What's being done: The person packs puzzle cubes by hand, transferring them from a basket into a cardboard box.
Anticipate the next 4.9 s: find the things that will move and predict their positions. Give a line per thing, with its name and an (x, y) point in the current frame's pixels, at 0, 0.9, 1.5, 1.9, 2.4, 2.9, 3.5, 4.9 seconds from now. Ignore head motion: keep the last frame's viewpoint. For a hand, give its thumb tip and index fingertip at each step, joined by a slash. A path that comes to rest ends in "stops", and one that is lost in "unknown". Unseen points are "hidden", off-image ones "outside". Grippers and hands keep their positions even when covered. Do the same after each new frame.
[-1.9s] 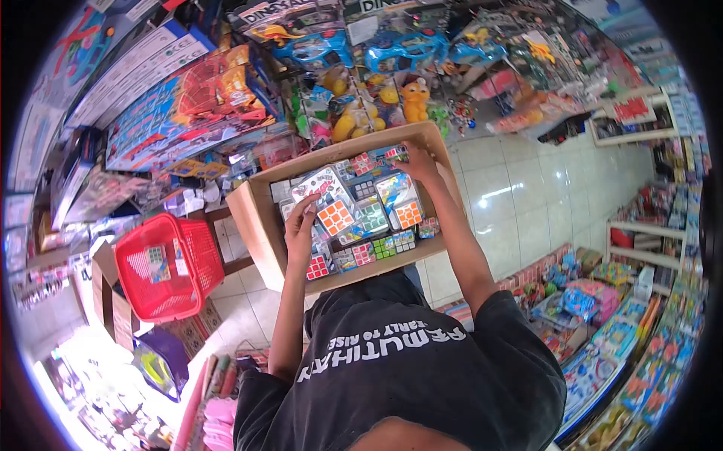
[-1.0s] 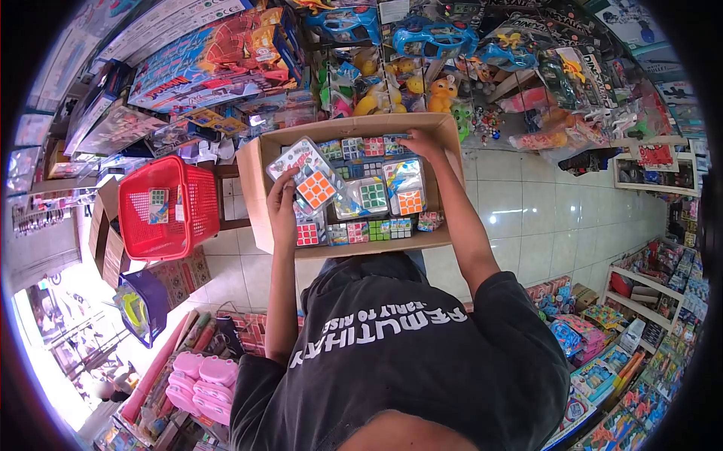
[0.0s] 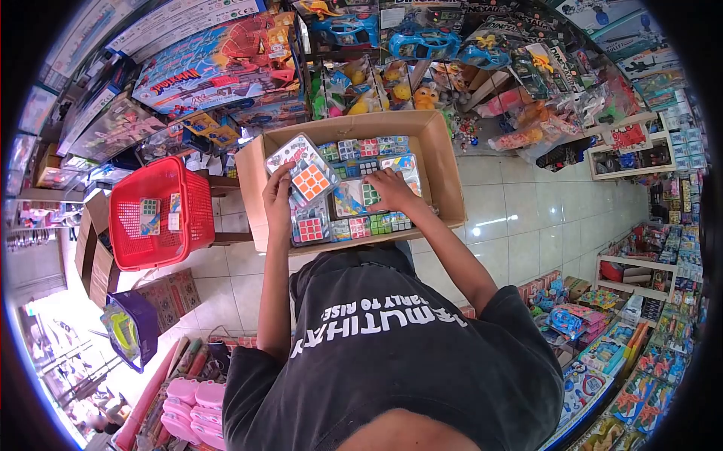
orange-faced cube in white blister pack: (303, 173) (348, 183) (341, 191) (345, 194) (347, 196) (354, 196) stops
left hand: (287, 176)/(293, 165) (327, 178)/(325, 159) (325, 178)/(331, 171) (322, 188)/(321, 179) (331, 208)/(328, 186) (334, 217)/(332, 186) (335, 220)/(321, 193) (237, 323)/(240, 322)
right hand: (372, 210)/(368, 181) (356, 210)/(353, 179) (346, 211)/(344, 175) (355, 208)/(344, 179) (348, 211)/(344, 185) (377, 201)/(380, 182) (392, 218)/(394, 206) (277, 290)/(282, 286)

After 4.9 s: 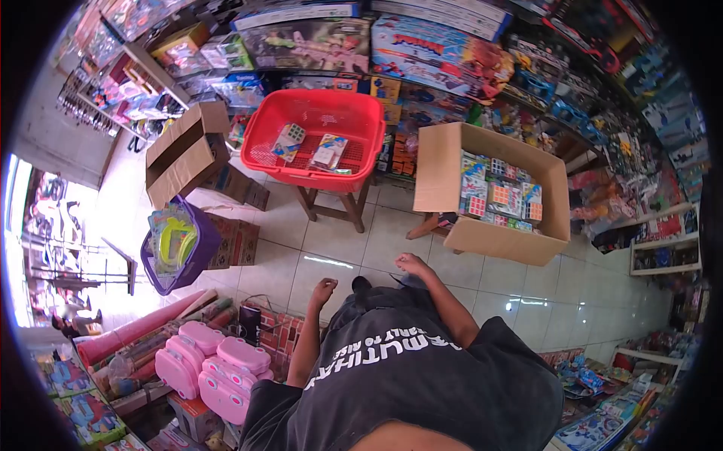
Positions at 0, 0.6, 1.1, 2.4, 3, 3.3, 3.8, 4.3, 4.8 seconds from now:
red-faced cube in white blister pack: (334, 173) (334, 173) (348, 192) (282, 136) (268, 128) (242, 128) (232, 132) (292, 130) (351, 173)
white-faced cube in blue-striped pack: (329, 151) (329, 151) (329, 151) (324, 151) (276, 109) (248, 107) (239, 110) (307, 106) (373, 145)
green-faced cube in blue-striped pack: (288, 142) (288, 142) (288, 142) (288, 142) (291, 135) (292, 132) (301, 140) (340, 134) (391, 176)
left hand: (337, 281)/(335, 283) (278, 170)/(280, 165) (309, 154)/(307, 152) (279, 125)/(282, 132) (263, 118)/(269, 120) (235, 118)/(241, 120) (225, 123)/(231, 121) (287, 115)/(295, 116) (351, 156)/(359, 157)
right hand: (394, 263)/(396, 262) (322, 154)/(320, 156) (332, 182)/(341, 173) (327, 144)/(329, 144) (292, 108)/(288, 108) (289, 136)/(293, 122) (305, 140)/(314, 127) (353, 130)/(351, 128) (390, 187)/(413, 176)

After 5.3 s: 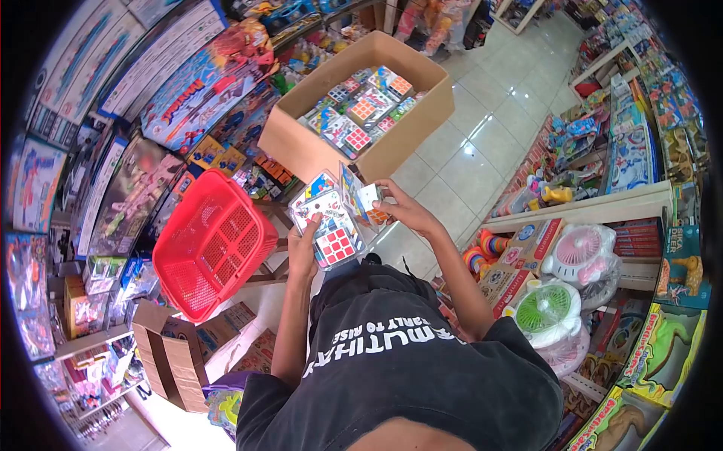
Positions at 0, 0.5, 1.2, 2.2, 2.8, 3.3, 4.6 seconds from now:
red-faced cube in white blister pack: (330, 231) (309, 171) (281, 161) (294, 147) (324, 136) (370, 141) (338, 156)
white-faced cube in blue-striped pack: (320, 191) (302, 146) (270, 150) (282, 134) (320, 119) (362, 125) (331, 126)
green-faced cube in blue-striped pack: (365, 200) (372, 129) (322, 109) (326, 108) (330, 83) (330, 83) hidden
left hand: (318, 218)/(323, 213) (297, 162)/(301, 158) (267, 157)/(268, 154) (280, 141)/(283, 138) (308, 128)/(313, 127) (352, 136)/(354, 135) (310, 156)/(322, 151)
right hand: (376, 202)/(376, 185) (388, 136)/(376, 115) (331, 111)/(309, 95) (332, 112)/(317, 95) (346, 96)/(336, 92) (394, 115)/(365, 90) (357, 129)/(334, 111)

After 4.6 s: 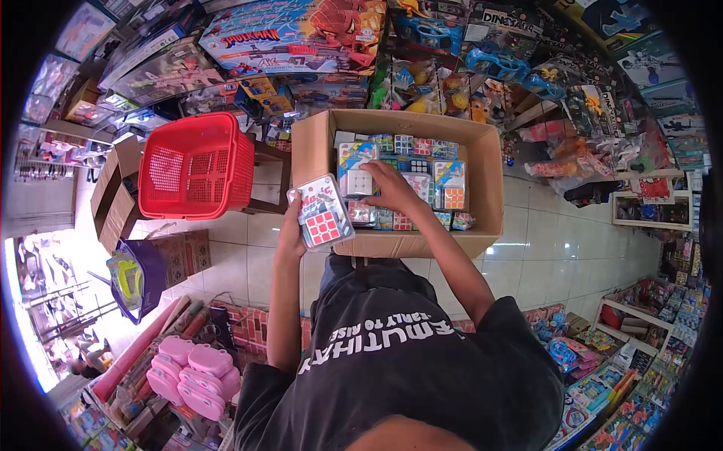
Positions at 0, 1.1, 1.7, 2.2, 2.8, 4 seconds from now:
red-faced cube in white blister pack: (320, 214) (366, 192) (376, 196) (443, 188) (426, 195) (432, 202)
left hand: (297, 194)/(314, 195) (343, 196)/(335, 180) (342, 193)/(336, 174) (382, 198)/(379, 178) (378, 192)/(376, 171) (320, 221)/(311, 213)
right hand: (366, 202)/(364, 168) (367, 223)/(366, 192) (371, 223)/(372, 192) (444, 209)/(437, 184) (428, 198)/(422, 170) (499, 221)/(495, 225)

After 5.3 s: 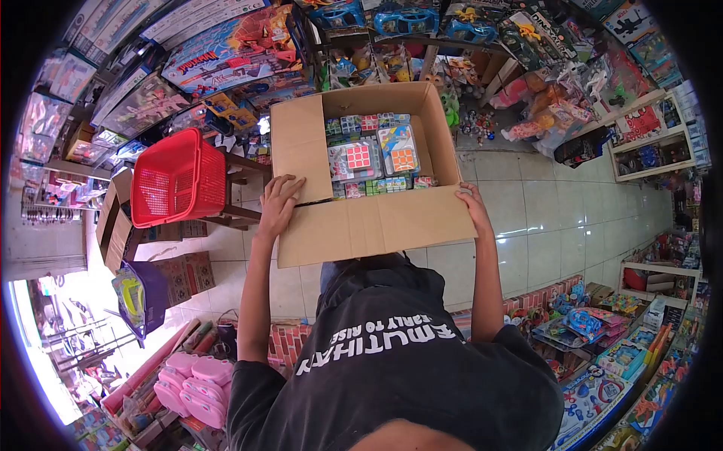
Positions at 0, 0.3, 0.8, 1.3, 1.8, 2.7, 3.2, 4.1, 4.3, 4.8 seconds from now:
large brown cardboard box: (367, 171) (364, 162) (360, 146) (360, 144) (365, 147) (374, 145) (361, 142) (361, 154) (363, 159) (362, 168)
left hand: (294, 200)/(301, 181) (279, 196)/(294, 186) (258, 181)/(275, 168) (289, 183)/(271, 169) (343, 169)/(346, 144) unknown
right hand: (458, 189)/(460, 185) (472, 190)/(455, 176) (453, 172)/(449, 171) (443, 166)/(455, 157) (469, 172)/(466, 173) (470, 164)/(476, 153) (422, 159)/(428, 146) (421, 101)/(427, 93) (427, 112)/(435, 103) (434, 130)/(443, 117)

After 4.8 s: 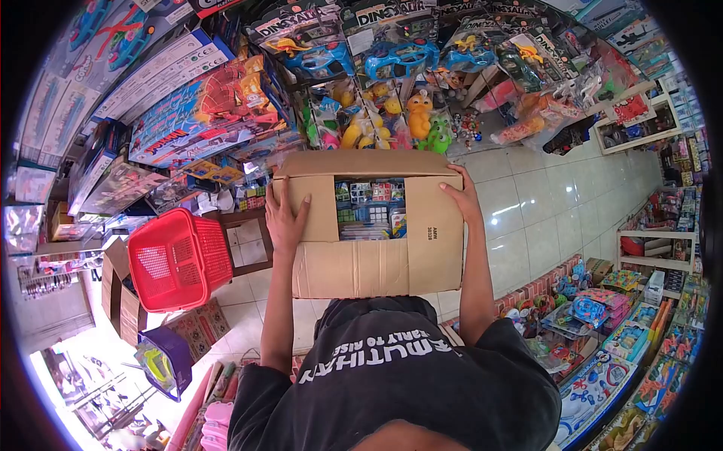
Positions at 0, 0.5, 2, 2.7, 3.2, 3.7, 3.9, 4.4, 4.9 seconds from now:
large brown cardboard box: (372, 231) (372, 241) (372, 235) (364, 239) (361, 238) (360, 235) (357, 237) (351, 238) (349, 235)
left hand: (307, 199)/(284, 178) (306, 211)/(283, 190) (338, 204)/(298, 184) (325, 202)/(311, 195) (328, 198)/(310, 181) (318, 194)/(297, 186) (307, 198)/(289, 196) (302, 191)/(282, 185) (292, 188)/(273, 185)
right hand: (442, 186)/(448, 167) (444, 192)/(450, 173) (458, 177)/(458, 172) (460, 186)/(465, 184) (405, 191)/(421, 169) (389, 181)/(376, 170) (389, 184)/(373, 170) (359, 188)/(365, 166) (330, 172)/(328, 159)

